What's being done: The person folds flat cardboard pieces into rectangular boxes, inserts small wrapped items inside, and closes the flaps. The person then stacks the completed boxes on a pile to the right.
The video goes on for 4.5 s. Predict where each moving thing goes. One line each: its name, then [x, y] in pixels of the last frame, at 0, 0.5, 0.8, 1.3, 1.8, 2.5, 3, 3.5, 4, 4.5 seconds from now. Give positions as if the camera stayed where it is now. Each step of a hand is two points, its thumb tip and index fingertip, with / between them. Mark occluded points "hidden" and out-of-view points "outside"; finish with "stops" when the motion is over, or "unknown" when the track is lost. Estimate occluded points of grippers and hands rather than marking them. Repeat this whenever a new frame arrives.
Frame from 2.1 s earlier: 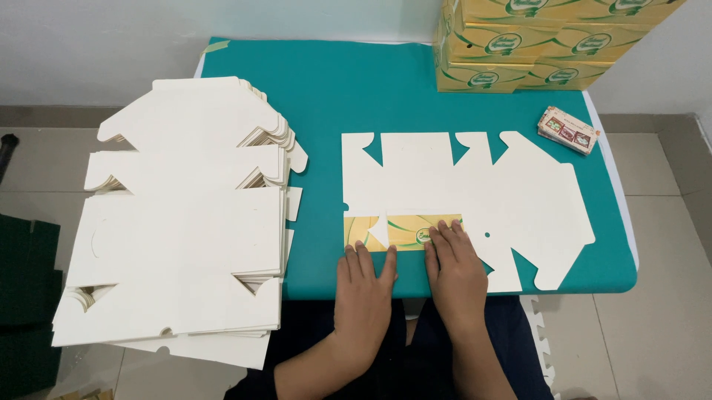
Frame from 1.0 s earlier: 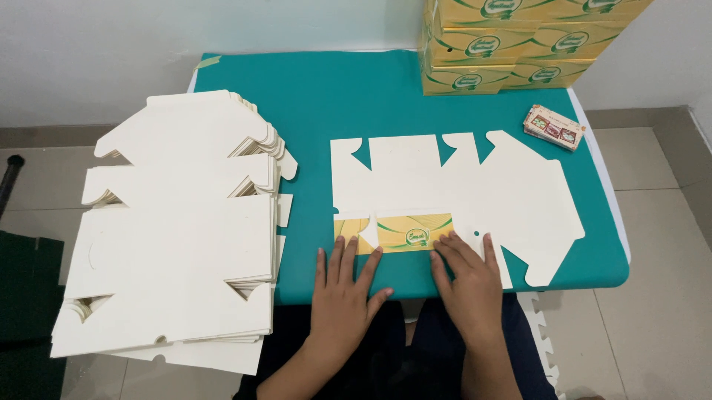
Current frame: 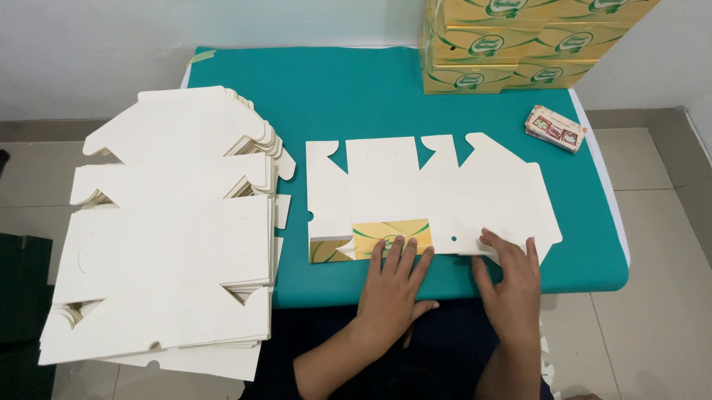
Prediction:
white and yellow cardboard box blank: [425, 203] [426, 201] [426, 201] [425, 202] [424, 201] [425, 200] [426, 199] [430, 201] [415, 199] [387, 189]
left hand: [439, 307]/[430, 248] [448, 317]/[439, 247] [448, 307]/[437, 248] [448, 306]/[439, 247] [446, 304]/[439, 247] [444, 305]/[440, 247] [444, 307]/[442, 248] [449, 311]/[436, 245] [416, 270]/[387, 221] [361, 298]/[371, 295]
right hand: [477, 257]/[481, 238] [460, 245]/[459, 239] [467, 256]/[459, 246] [474, 259]/[474, 239] [521, 270]/[532, 245] [493, 243]/[497, 230] [522, 243]/[522, 229] [557, 258]/[548, 241] [438, 331]/[436, 322] [376, 301]/[382, 299]

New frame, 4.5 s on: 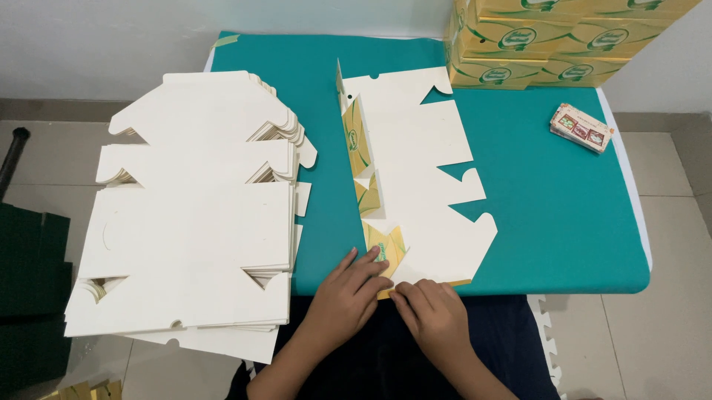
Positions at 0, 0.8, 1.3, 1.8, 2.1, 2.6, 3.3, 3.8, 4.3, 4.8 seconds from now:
white and yellow cardboard box blank: [409, 181] [406, 178] [409, 181] [434, 223] [481, 227] [473, 214] [472, 212] [471, 213] [469, 212] [464, 209]
left hand: [378, 289]/[389, 286] [387, 292]/[382, 294] [386, 297]/[383, 295] [356, 331]/[352, 329] [355, 269]/[349, 234] [363, 250]/[358, 222] [370, 267]/[370, 240] [386, 267]/[370, 238] [398, 256]/[392, 228] [430, 288]/[418, 241]
right hand: [393, 292]/[399, 290] [437, 287]/[437, 282] [398, 302]/[396, 288] [472, 324]/[467, 309] [438, 320]/[425, 305] [399, 235]/[409, 203] [379, 250]/[373, 238] [415, 261]/[406, 243] [405, 267]/[397, 242] [443, 289]/[442, 253]

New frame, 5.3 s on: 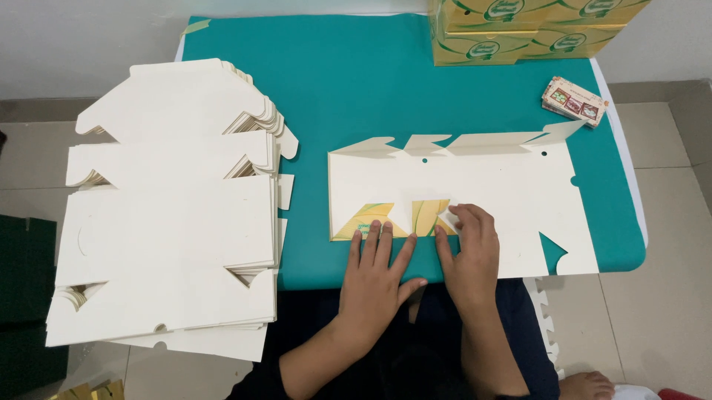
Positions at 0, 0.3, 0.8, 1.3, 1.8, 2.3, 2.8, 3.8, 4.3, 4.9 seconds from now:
left hand: [427, 281]/[414, 233] [433, 287]/[412, 233] [432, 290]/[411, 234] [450, 277]/[452, 229] [455, 284]/[455, 234] [452, 286]/[467, 227] [456, 284]/[465, 227] stops
right hand: [440, 226]/[451, 208] [430, 243]/[428, 226] [429, 256]/[438, 237] [443, 269]/[442, 242] [511, 235]/[544, 214] [503, 220]/[537, 200] [472, 240]/[471, 228] [561, 277]/[594, 246] [570, 218]/[626, 205] [567, 220]/[606, 206]

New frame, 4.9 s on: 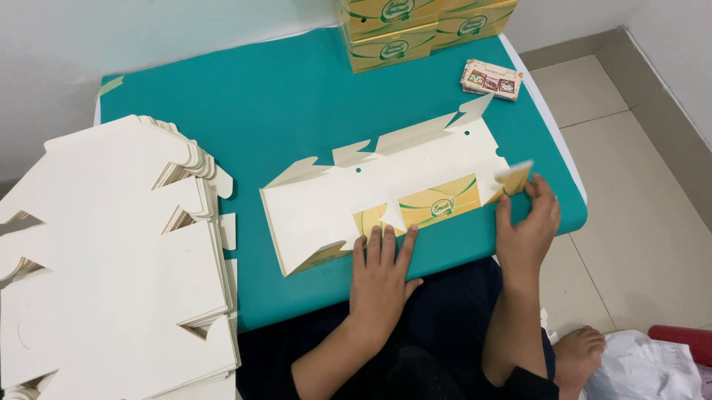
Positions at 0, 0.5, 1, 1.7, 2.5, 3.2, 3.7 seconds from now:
white and yellow cardboard box blank: [390, 193] [376, 179] [351, 170] [352, 170] [348, 172] stops
left hand: [421, 281]/[412, 226] [416, 278]/[386, 212] [393, 212]/[368, 166] [385, 208]/[385, 183] [385, 210]/[384, 186] [327, 232]/[308, 210] [350, 209]/[352, 211]
right hand: [504, 196]/[536, 175] [475, 197]/[479, 183] [441, 185]/[431, 177] [457, 182]/[449, 178] [428, 193]/[416, 177] [420, 194]/[417, 176] [420, 196]/[417, 177]

